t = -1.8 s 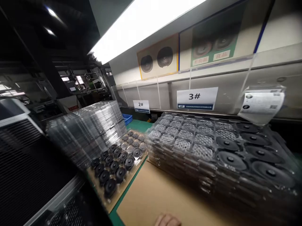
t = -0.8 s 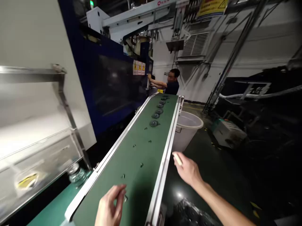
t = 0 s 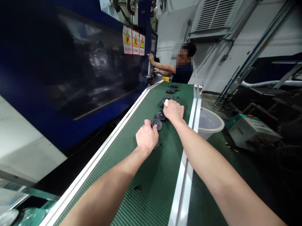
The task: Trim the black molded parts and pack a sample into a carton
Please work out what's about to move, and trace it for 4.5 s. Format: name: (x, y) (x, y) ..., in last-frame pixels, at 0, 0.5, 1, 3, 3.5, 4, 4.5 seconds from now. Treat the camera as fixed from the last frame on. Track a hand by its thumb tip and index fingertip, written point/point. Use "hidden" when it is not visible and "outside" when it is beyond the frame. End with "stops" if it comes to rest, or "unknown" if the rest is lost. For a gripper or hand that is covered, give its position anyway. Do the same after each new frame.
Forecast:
black oval molded part: (154, 144) (133, 183) hidden hidden hidden hidden hidden
black oval molded part: (157, 125) (143, 149) hidden hidden hidden hidden hidden
left hand: (153, 126)/(150, 126) (141, 148)/(138, 155) unknown

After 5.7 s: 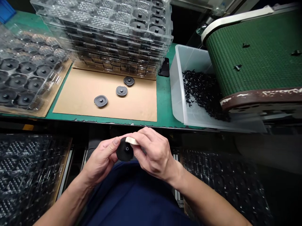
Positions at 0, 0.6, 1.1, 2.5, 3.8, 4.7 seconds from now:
cream trimming tool: (132, 141) (133, 136) (121, 147) (130, 138) (121, 141) (126, 157)
black oval molded part: (125, 149) (121, 138) (119, 152) (118, 141) (116, 151) (113, 148)
left hand: (121, 136)/(130, 133) (114, 133)/(118, 125) (116, 137)/(125, 135) (112, 140)/(114, 127) (108, 144)/(118, 135) (121, 151)/(119, 134)
right hand: (135, 143)/(130, 143) (130, 139)/(129, 141) (127, 145)/(121, 144) (128, 141)/(128, 145) (121, 142)/(121, 143) (121, 145)/(123, 154)

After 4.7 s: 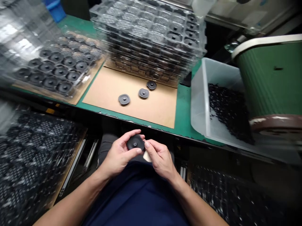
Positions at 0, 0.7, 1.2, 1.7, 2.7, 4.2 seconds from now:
cream trimming tool: (147, 156) (119, 160) (124, 155) (128, 152) (149, 171) (147, 164)
black oval molded part: (135, 144) (81, 148) (7, 122) hidden hidden hidden
black oval molded part: (124, 99) (124, 99) (124, 99) (124, 99) (139, 164) (135, 159)
left hand: (144, 148)/(141, 132) (74, 142)/(81, 140) (4, 116)/(3, 119) unknown
right hand: (145, 143)/(142, 152) (114, 151)/(116, 153) unknown

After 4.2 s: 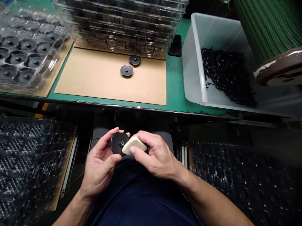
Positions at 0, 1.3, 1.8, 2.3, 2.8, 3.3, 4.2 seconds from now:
cream trimming tool: (134, 145) (134, 150) (130, 143) (134, 136) (123, 152) (125, 149) (122, 157)
black oval molded part: (120, 144) (119, 147) (123, 152) (125, 144) (122, 158) (123, 157) (124, 160)
left hand: (121, 150)/(116, 129) (112, 139)/(123, 136) (118, 140)/(129, 137) (118, 140)/(124, 135) (119, 140)/(128, 146) (121, 142)/(128, 151) (122, 144)/(130, 151)
right hand: (132, 146)/(132, 149) (134, 148)/(135, 151) (133, 145)/(130, 146) (132, 143)/(130, 142) (128, 148)/(123, 146) (128, 149)/(122, 147) (127, 153)/(120, 152)

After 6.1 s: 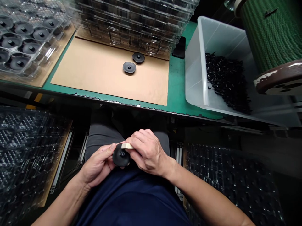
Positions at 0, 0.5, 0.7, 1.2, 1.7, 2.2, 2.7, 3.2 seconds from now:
cream trimming tool: (127, 146) (121, 156) (131, 144) (130, 135) (123, 145) (134, 152) (129, 161) (133, 152)
black oval molded part: (121, 155) (123, 160) (122, 138) (119, 142) (122, 155) (121, 138) (117, 146) (121, 140)
left hand: (118, 144)/(126, 147) (121, 144)/(127, 143) (120, 142)/(116, 127) (114, 143)/(115, 129) (117, 144)/(124, 138) (124, 139)/(123, 125) (126, 138)/(119, 137) (125, 144)/(122, 129)
right hand: (128, 148)/(126, 146) (126, 152)/(122, 151) (129, 142)/(133, 147) (129, 138)/(130, 141) (127, 146)/(122, 143) (128, 140)/(127, 148) (123, 147)/(133, 160) (128, 136)/(131, 151)

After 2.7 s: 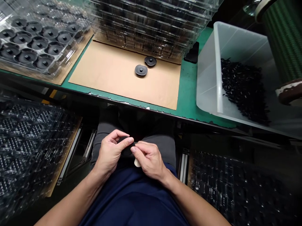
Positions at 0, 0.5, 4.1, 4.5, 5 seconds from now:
cream trimming tool: (137, 162) (141, 153) (142, 150) (148, 134) (146, 138)
black oval molded part: (141, 70) (141, 70) (134, 136) (125, 136) (126, 146)
left hand: (135, 138)/(128, 137) (134, 144)/(130, 130) (134, 142)/(133, 124) (126, 139)/(125, 122) (129, 157)/(125, 130)
right hand: (133, 147)/(140, 161) (137, 137)/(139, 152) (139, 135)/(133, 144) (145, 131)/(142, 126) (142, 145)/(142, 144)

